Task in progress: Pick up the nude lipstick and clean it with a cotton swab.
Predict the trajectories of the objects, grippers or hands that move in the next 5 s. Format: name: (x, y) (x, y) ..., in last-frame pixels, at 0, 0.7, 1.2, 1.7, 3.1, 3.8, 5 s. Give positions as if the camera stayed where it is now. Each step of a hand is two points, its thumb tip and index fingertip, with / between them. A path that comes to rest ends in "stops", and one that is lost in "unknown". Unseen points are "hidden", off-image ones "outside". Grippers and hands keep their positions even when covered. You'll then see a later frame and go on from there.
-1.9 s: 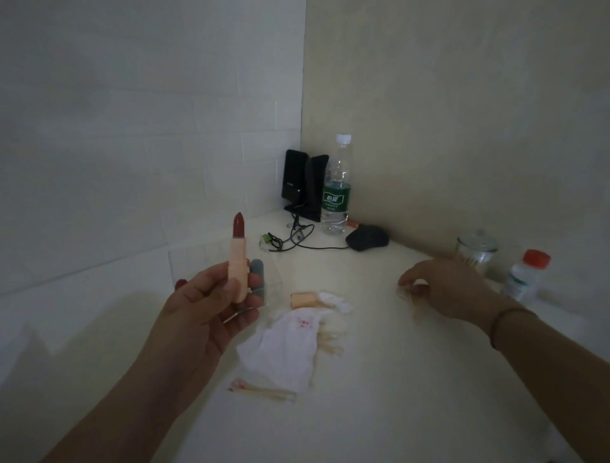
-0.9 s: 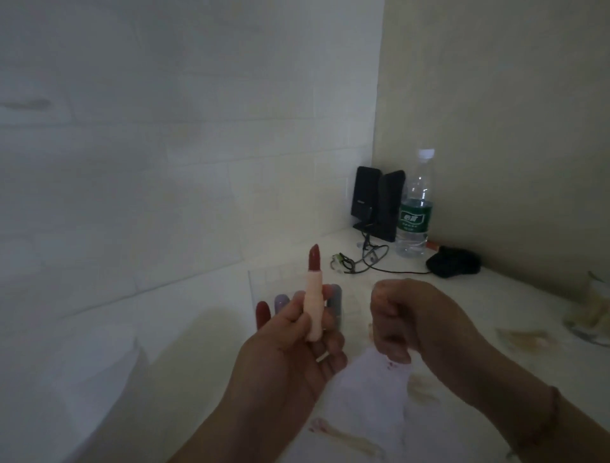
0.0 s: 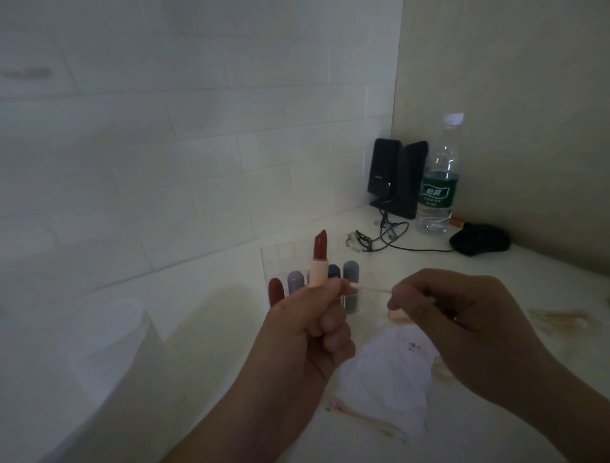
nude lipstick with red bullet: (318, 271) (347, 292) (350, 295) (348, 292) (356, 296) (346, 290) (328, 284)
nude lipstick cap: (397, 315) (397, 315) (397, 315) (397, 315) (397, 315) (397, 315) (377, 309)
wooden cotton swab: (383, 291) (372, 300) (375, 302) (370, 308) (400, 293) hidden (437, 260)
left hand: (343, 286)/(349, 291) (345, 283)/(353, 303) (331, 282)/(369, 310) (322, 273)/(365, 321) (350, 294)/(369, 311) (337, 284)/(366, 313) (375, 293)/(400, 297)
right hand: (393, 289)/(387, 309) (380, 307)/(380, 322) (388, 305)/(383, 317) (381, 313)/(381, 331) (388, 304)/(394, 319) (417, 292)/(417, 308) (384, 331)/(368, 291)

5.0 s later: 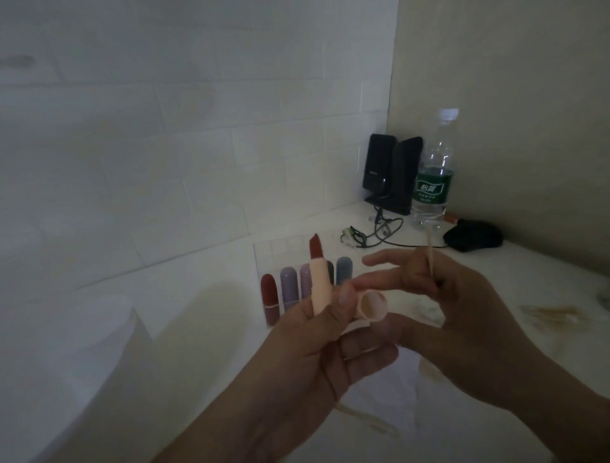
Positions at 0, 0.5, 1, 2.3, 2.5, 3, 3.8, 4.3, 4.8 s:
nude lipstick with red bullet: (320, 280) (278, 272) (281, 280) (285, 282) (281, 282) (285, 280) (283, 273) (286, 272) (277, 275)
nude lipstick cap: (370, 305) (314, 306) (320, 319) (325, 326) (319, 320) (326, 324) (332, 321) (336, 315) (331, 305)
wooden cotton swab: (430, 256) (390, 291) (354, 322) (355, 345) (362, 330) (354, 342) (360, 345) (378, 313) (390, 317)
left hand: (367, 289)/(392, 293) (318, 268)/(323, 289) (332, 292)/(314, 291) (341, 306)/(320, 303) (335, 299)/(314, 292) (333, 297)/(315, 304) (329, 282)/(326, 299) (327, 279)/(326, 298) (323, 272)/(343, 297)

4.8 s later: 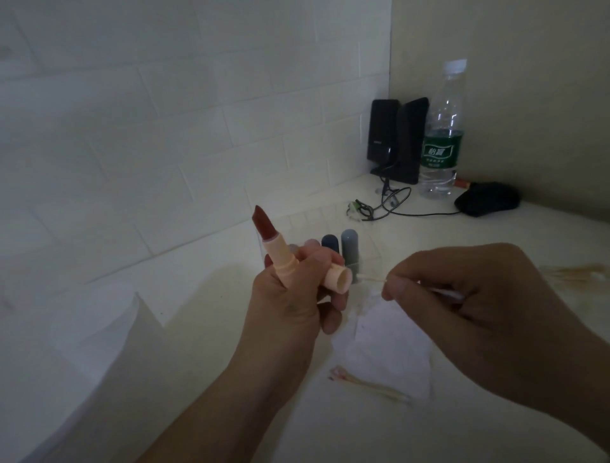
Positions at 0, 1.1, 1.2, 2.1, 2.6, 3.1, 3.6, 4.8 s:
nude lipstick with red bullet: (277, 251) (287, 260) (283, 257) (280, 259) (282, 260) (280, 260) (266, 253) (279, 256)
nude lipstick cap: (335, 278) (344, 294) (342, 292) (339, 283) (342, 289) (340, 291) (325, 282) (333, 288)
wooden cotton swab: (396, 284) (372, 315) (369, 312) (374, 294) (374, 297) (374, 292) (364, 309) (417, 344)
left hand: (325, 245)/(347, 269) (344, 262)/(354, 290) (344, 262)/(359, 285) (335, 254)/(355, 274) (341, 255)/(350, 284) (332, 256)/(345, 286) (317, 247)/(334, 277) (323, 250)/(344, 280)
right hand: (379, 285)/(380, 305) (363, 319)/(402, 342) (364, 318)/(402, 346) (368, 301)/(399, 333) (364, 303)/(401, 335) (370, 300)/(401, 336) (367, 315)/(389, 345) (556, 273)/(554, 261)

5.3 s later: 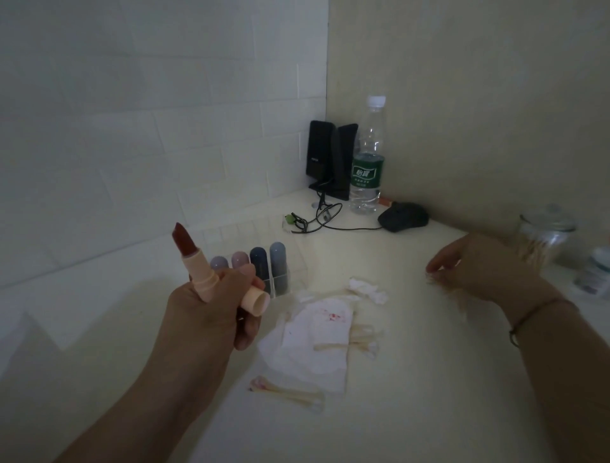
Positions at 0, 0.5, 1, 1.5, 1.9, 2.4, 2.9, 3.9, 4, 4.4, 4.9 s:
nude lipstick with red bullet: (197, 267) (195, 265) (196, 266) (202, 266) (211, 269) (208, 269) (205, 269) (216, 272) stops
nude lipstick cap: (254, 301) (251, 297) (250, 285) (259, 293) (266, 301) (257, 289) (256, 290) (261, 291) (267, 292) (267, 295) (264, 296)
wooden cotton swab: (439, 277) (440, 213) (430, 230) (434, 224) (437, 227) (305, 303) (299, 291) (300, 294) (298, 295) (296, 302) (291, 297)
left hand: (247, 262)/(263, 293) (243, 264)/(256, 289) (244, 254)/(257, 271) (255, 253)/(271, 280) (262, 262)/(283, 289) (242, 258)/(267, 275) (246, 259)/(269, 281) (248, 268)/(270, 287) (251, 271)/(274, 290) stops
right hand: (425, 276)/(426, 271) (444, 204)/(439, 205) (416, 235)/(414, 234) (427, 227)/(423, 227) (440, 229)/(442, 234) (288, 307)/(274, 298) (288, 290)/(287, 278) (280, 291)/(289, 297) (277, 291)/(286, 300) (289, 299)/(296, 313) (288, 299)/(294, 317)

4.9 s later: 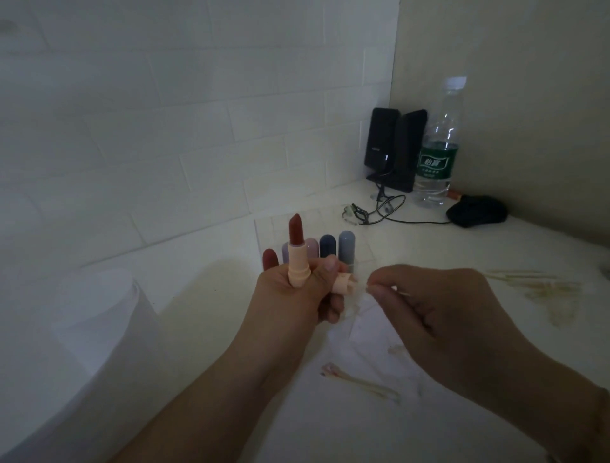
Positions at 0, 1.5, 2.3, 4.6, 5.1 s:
nude lipstick with red bullet: (298, 257) (289, 261) (295, 262) (289, 259) (285, 258)
wooden cotton swab: (372, 286) (366, 290) (367, 296) (385, 287) (381, 291)
left hand: (333, 258)/(350, 277) (340, 266)/(355, 256) (345, 268)/(354, 271) (340, 263)/(354, 272) (345, 263)/(348, 268)
right hand: (370, 288)/(374, 307) (370, 413)/(370, 358) (378, 282)/(369, 293) (381, 257)/(376, 264) unknown

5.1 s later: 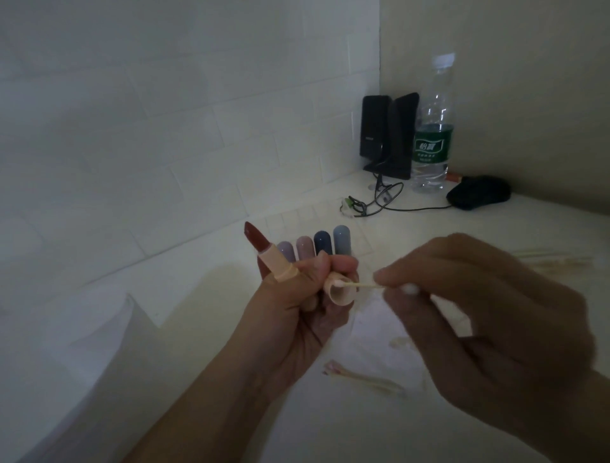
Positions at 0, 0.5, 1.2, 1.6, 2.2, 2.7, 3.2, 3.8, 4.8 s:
nude lipstick with red bullet: (274, 260) (275, 261) (278, 260) (279, 262) (287, 270) (254, 255) (255, 255) (263, 258) (250, 256)
nude lipstick cap: (339, 288) (338, 289) (338, 289) (338, 281) (341, 291) (318, 270) (320, 271) (325, 276) (310, 267)
wooden cotton swab: (371, 286) (365, 291) (359, 297) (360, 290) (366, 281) (372, 273) (364, 280) (359, 278) (373, 262)
left hand: (337, 259)/(340, 264) (329, 260)/(345, 267) (327, 258)/(353, 272) (327, 255)/(352, 263) (332, 260)/(355, 263) (303, 242)/(330, 251) (303, 244)/(327, 246) (312, 250)/(335, 257) (299, 244)/(306, 242)

